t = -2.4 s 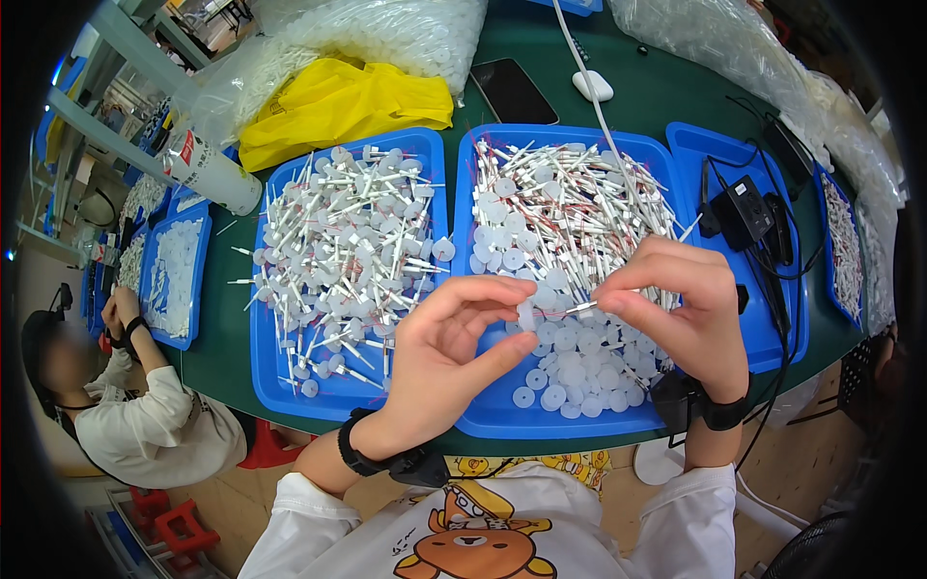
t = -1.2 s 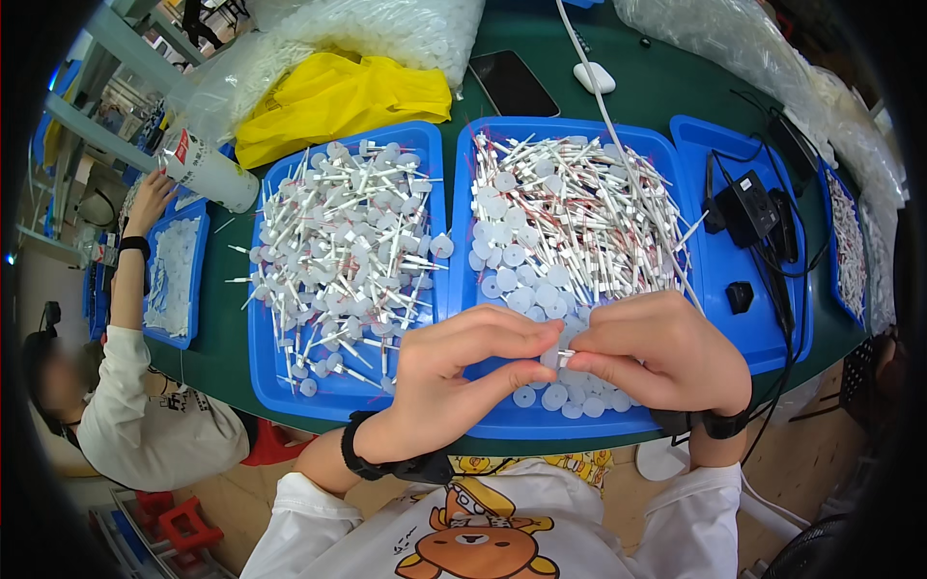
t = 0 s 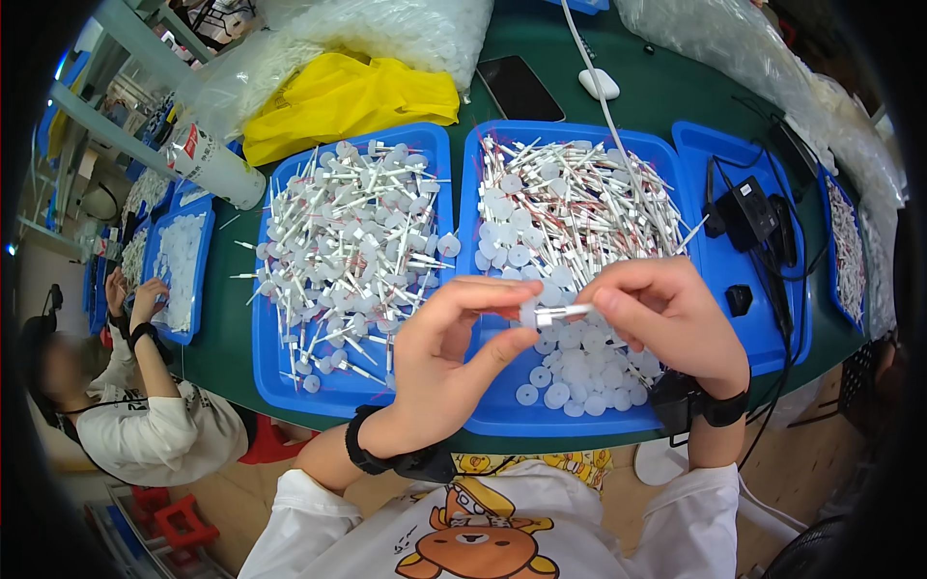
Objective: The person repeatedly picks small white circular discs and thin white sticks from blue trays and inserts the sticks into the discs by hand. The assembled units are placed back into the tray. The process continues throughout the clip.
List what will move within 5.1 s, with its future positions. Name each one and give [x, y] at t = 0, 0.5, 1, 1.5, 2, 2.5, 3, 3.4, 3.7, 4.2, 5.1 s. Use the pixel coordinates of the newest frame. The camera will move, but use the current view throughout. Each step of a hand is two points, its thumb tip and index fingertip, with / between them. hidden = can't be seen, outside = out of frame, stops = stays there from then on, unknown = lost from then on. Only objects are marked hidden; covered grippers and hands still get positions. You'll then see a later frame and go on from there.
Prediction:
thin white stick with red wires: [568, 311] [567, 305] [581, 301] [574, 302] [574, 294] [572, 295] [578, 299] hidden hidden hidden hidden
left hand: [529, 341]/[522, 292] [532, 336]/[527, 292] [541, 333]/[537, 291] [533, 332]/[529, 280] [528, 330]/[520, 281] [530, 327]/[524, 276] [534, 321]/[525, 283] [356, 344]/[337, 315] [453, 360]/[461, 318] [523, 339]/[526, 319] [540, 323]/[543, 288]
right hand: [589, 309]/[576, 320] [594, 297]/[590, 323] [607, 295]/[601, 317] [602, 295]/[598, 320] [620, 279]/[612, 300] [611, 290]/[604, 305] [637, 229]/[599, 284] [631, 232]/[604, 276] [597, 303]/[596, 286] [606, 321]/[603, 306] [601, 290]/[600, 276]

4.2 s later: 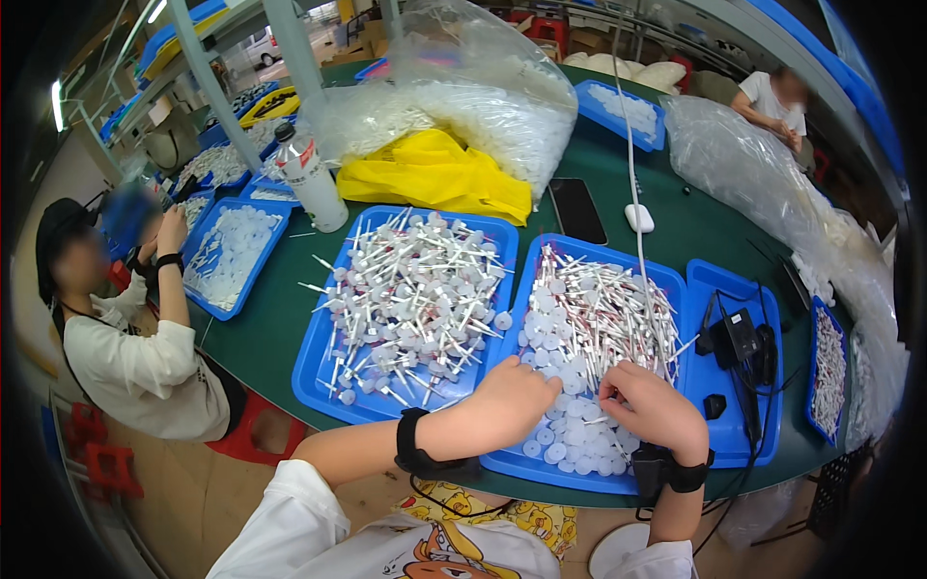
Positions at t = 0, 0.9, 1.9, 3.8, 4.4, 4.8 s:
white plastic disc: hidden [558, 380] [582, 358] [583, 375] [582, 381] [498, 376]
thin white stick with red wires: hidden hidden [652, 345] [601, 379] [593, 384] [520, 368]
left hand: [534, 409]/[540, 394] [556, 394]/[564, 368] [574, 363]/[593, 348] [574, 396]/[584, 363] [575, 399]/[580, 371] [499, 393]/[489, 369]
right hand: [605, 406]/[605, 394] [606, 380]/[607, 371] [642, 352]/[657, 335] [604, 386]/[610, 381] [598, 383]/[595, 396] [610, 356]/[598, 358]

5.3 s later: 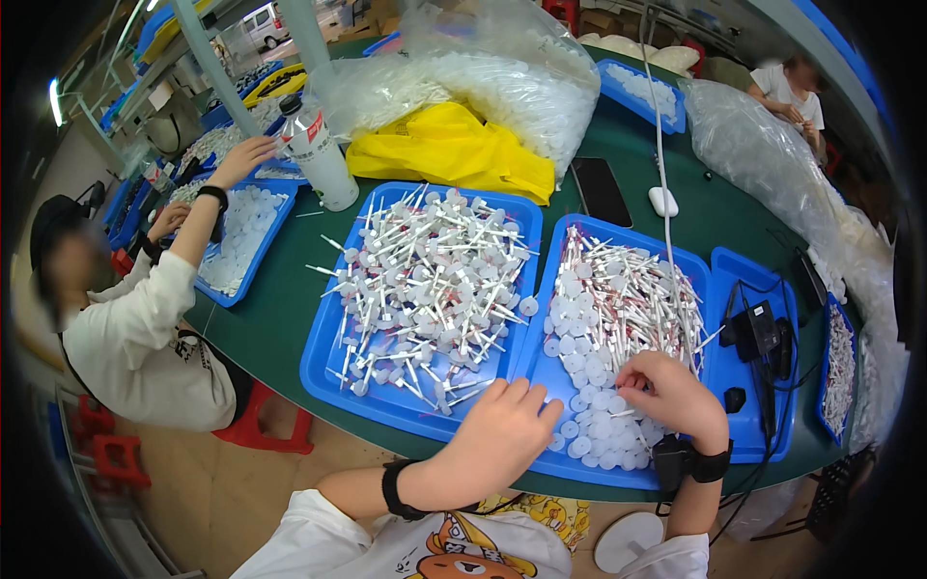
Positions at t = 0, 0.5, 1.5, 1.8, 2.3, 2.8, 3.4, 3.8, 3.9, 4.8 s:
white plastic disc: hidden hidden [581, 357] [575, 362] [575, 341] [565, 320] [566, 323] [566, 325] [567, 326] [599, 372]
thin white stick with red wires: hidden hidden hidden hidden hidden [629, 345] [630, 348] [632, 342] [633, 343] [622, 370]
left hand: [538, 434]/[544, 410] [555, 452]/[556, 434] [582, 372]/[583, 347] [577, 368]/[581, 345] [568, 348]/[576, 326] [556, 328]/[562, 301] [555, 326]/[566, 305] unknown
right hand: [624, 396]/[624, 386] [627, 378]/[633, 372] [624, 382]/[623, 368] [618, 399]/[615, 389] [629, 365]/[632, 355] [645, 358]/[637, 340] [650, 358]/[642, 344] [653, 354]/[644, 340] [653, 355]/[643, 342] [623, 380]/[626, 370]

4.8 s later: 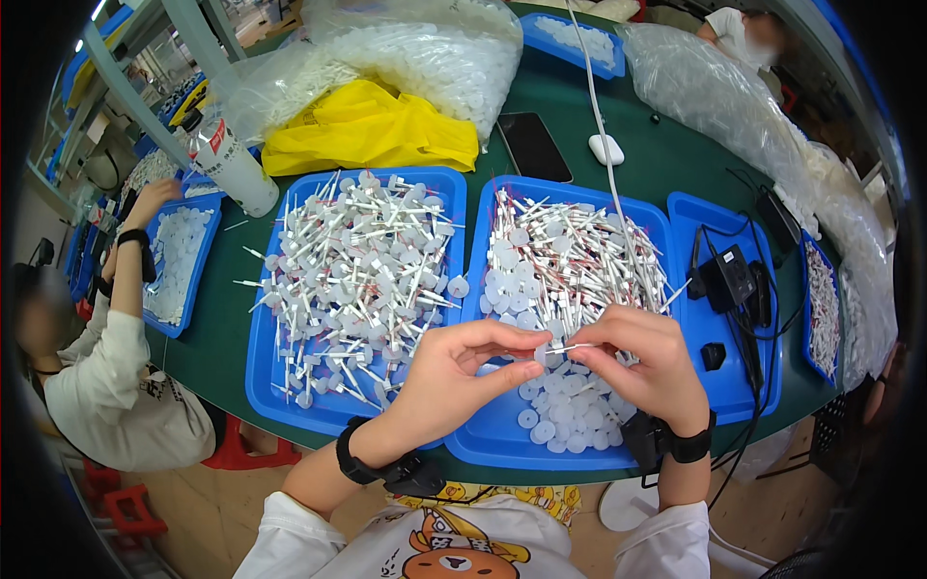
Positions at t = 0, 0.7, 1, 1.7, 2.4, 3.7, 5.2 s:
white plastic disc: [546, 353] [548, 374] [473, 303] hidden hidden hidden hidden
thin white stick with red wires: [572, 347] [561, 376] hidden hidden hidden hidden hidden
white plastic disc: hidden hidden hidden hidden [529, 365] [513, 317] [520, 331]
left hand: [533, 373]/[542, 341] [539, 389]/[548, 363] [470, 321]/[463, 294] [515, 396]/[538, 373] [529, 383]/[529, 356] [507, 335]/[516, 295] [510, 338]/[527, 312]
right hand: [575, 358]/[578, 347] [569, 378]/[566, 375] [596, 313]/[589, 277] [589, 344]/[575, 322] [586, 333]/[589, 329] [595, 322]/[589, 315] [607, 316]/[601, 306]

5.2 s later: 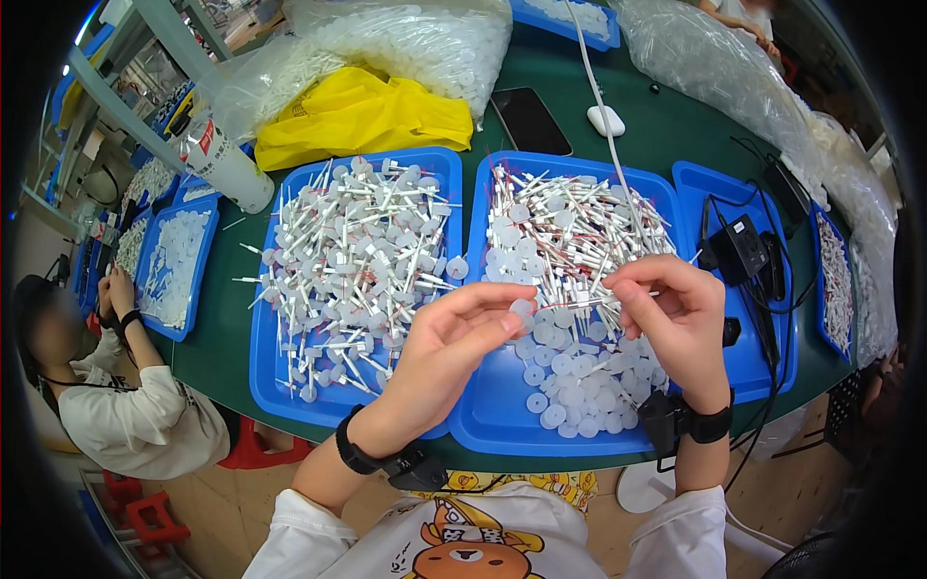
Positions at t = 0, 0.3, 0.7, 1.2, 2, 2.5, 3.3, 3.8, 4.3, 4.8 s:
white plastic disc: [523, 311] [516, 308] [516, 310] [521, 309] [546, 337] [549, 350] [551, 361] [550, 355] hidden hidden
thin white stick with red wires: [598, 301] [595, 307] [593, 307] [576, 302] [576, 340] [570, 350] [567, 362] [563, 356] hidden hidden
left hand: [512, 319]/[530, 291] [504, 312]/[526, 289] [507, 315]/[524, 287] [519, 331]/[521, 286] [541, 368]/[549, 315] [544, 376]/[557, 336] [547, 383]/[549, 351] [541, 377]/[550, 342] [427, 305]/[423, 282] [521, 378]/[544, 356]
right hand: [614, 292]/[608, 281] [612, 299]/[605, 288] [607, 300]/[604, 291] [602, 313]/[598, 295] [583, 355]/[580, 339] [583, 366]/[587, 362] [581, 370]/[579, 376] [579, 366]/[573, 371] [615, 287]/[607, 267] [606, 306]/[604, 299]

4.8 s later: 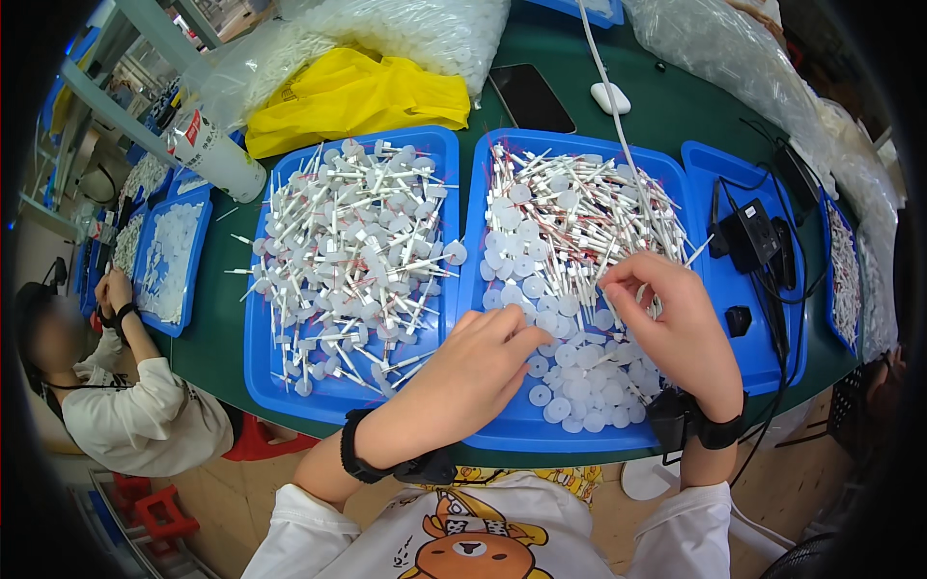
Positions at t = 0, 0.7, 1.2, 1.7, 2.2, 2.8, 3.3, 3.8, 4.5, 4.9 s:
white plastic disc: hidden hidden hidden [517, 369] [521, 383] [501, 366] stops
thin white stick with red wires: hidden [606, 347] [585, 313] [591, 344] [595, 353] [593, 333] [588, 319] [584, 333] [577, 338] [575, 352]
left hand: [523, 369]/[548, 346] [523, 356]/[542, 337] [512, 323]/[533, 312] [558, 376]/[570, 375] [558, 399]/[564, 402] [545, 380]/[545, 379] [541, 366]/[538, 377] [545, 360]/[542, 368] [551, 361]/[545, 370] [555, 369]/[546, 380]
right hand: [613, 294]/[611, 285] [609, 350]/[605, 335] [612, 307]/[602, 291] [606, 327]/[597, 311] [602, 326]/[592, 316] [595, 339]/[594, 323] [613, 305]/[613, 287] [601, 330]/[598, 310] [599, 341]/[593, 326] [596, 356]/[589, 338]

